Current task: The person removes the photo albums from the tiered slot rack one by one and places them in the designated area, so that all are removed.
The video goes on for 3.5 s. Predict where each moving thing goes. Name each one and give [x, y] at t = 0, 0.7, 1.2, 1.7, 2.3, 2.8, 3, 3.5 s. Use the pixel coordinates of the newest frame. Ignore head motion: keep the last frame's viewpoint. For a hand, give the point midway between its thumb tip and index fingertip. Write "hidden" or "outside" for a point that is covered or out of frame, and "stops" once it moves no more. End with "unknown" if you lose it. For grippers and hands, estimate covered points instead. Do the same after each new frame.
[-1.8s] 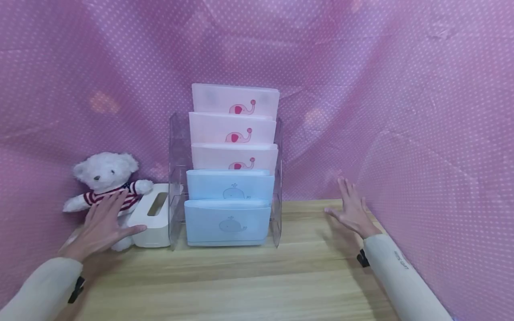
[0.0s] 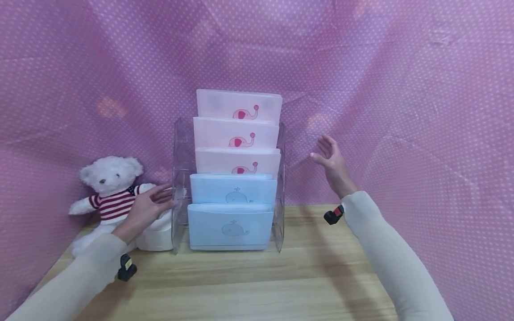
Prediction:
pink elephant photo album: [239, 111] [239, 111] [239, 111] [239, 111] [237, 110] [238, 110] [241, 107] [254, 86]
right hand: [313, 145] [292, 123] [278, 110] [271, 104] [262, 106] [264, 101] [266, 97] [282, 82]

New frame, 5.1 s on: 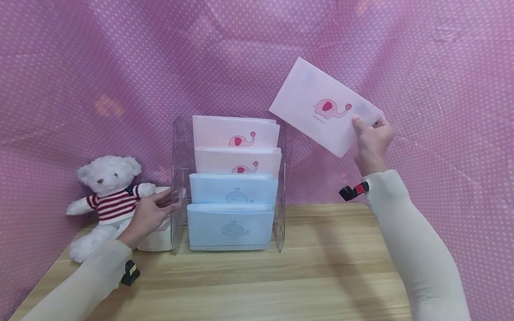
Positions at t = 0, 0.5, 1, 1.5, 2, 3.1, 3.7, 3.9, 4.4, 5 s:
pink elephant photo album: [324, 107] [336, 124] [339, 143] [324, 177] [316, 196] [312, 209] [308, 216] [306, 219] [304, 224] [302, 224]
right hand: [353, 112] [365, 131] [366, 151] [346, 182] [337, 198] [329, 213] [326, 220] [323, 224] [317, 233] [315, 230]

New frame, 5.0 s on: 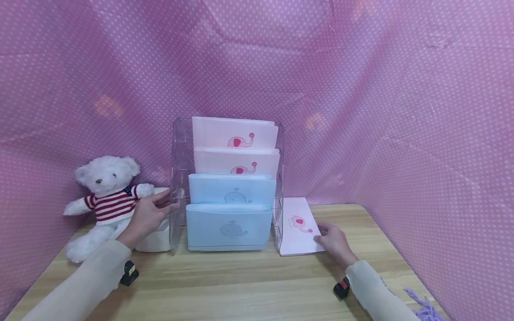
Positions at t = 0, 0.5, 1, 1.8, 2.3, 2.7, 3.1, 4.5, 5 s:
right hand: [312, 231] [319, 215] [325, 176] [310, 136] [293, 123] [281, 120] [270, 121] [250, 127] [258, 116]

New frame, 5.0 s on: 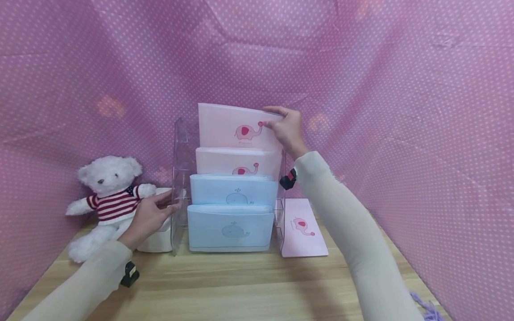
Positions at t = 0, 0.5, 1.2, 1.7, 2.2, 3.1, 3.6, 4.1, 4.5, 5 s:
pink elephant photo album: [241, 131] [252, 112] [279, 116] [302, 121] [324, 129] [347, 148] [348, 163] [348, 179] [346, 189] [345, 197]
right hand: [260, 116] [276, 101] [306, 107] [329, 114] [353, 124] [376, 145] [376, 162] [371, 176] [369, 187] [367, 194]

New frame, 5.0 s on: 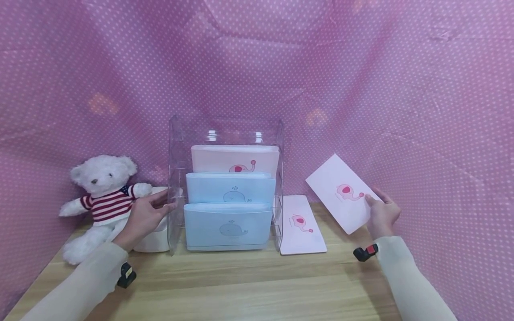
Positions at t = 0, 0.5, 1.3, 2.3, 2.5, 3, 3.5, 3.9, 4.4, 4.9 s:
pink elephant photo album: [342, 193] [341, 199] [343, 206] [339, 216] [337, 221] [334, 224] [334, 230] stops
right hand: [364, 190] [366, 196] [366, 203] [360, 216] [359, 222] [356, 227] [355, 218] [349, 194] [331, 165] [310, 145]

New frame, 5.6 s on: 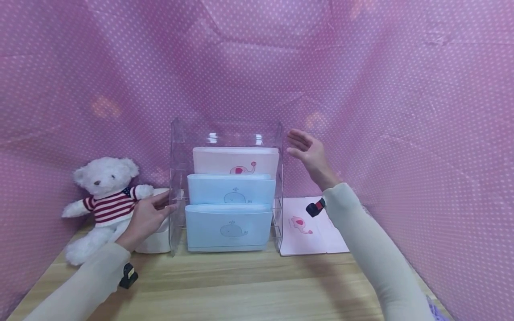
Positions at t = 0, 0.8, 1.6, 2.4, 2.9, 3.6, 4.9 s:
pink elephant photo album: [235, 166] [235, 166] [234, 165] [236, 164] [240, 162] [245, 150] [267, 156]
right hand: [286, 141] [270, 143] [252, 156] [254, 155] [259, 149] [268, 137] [296, 146]

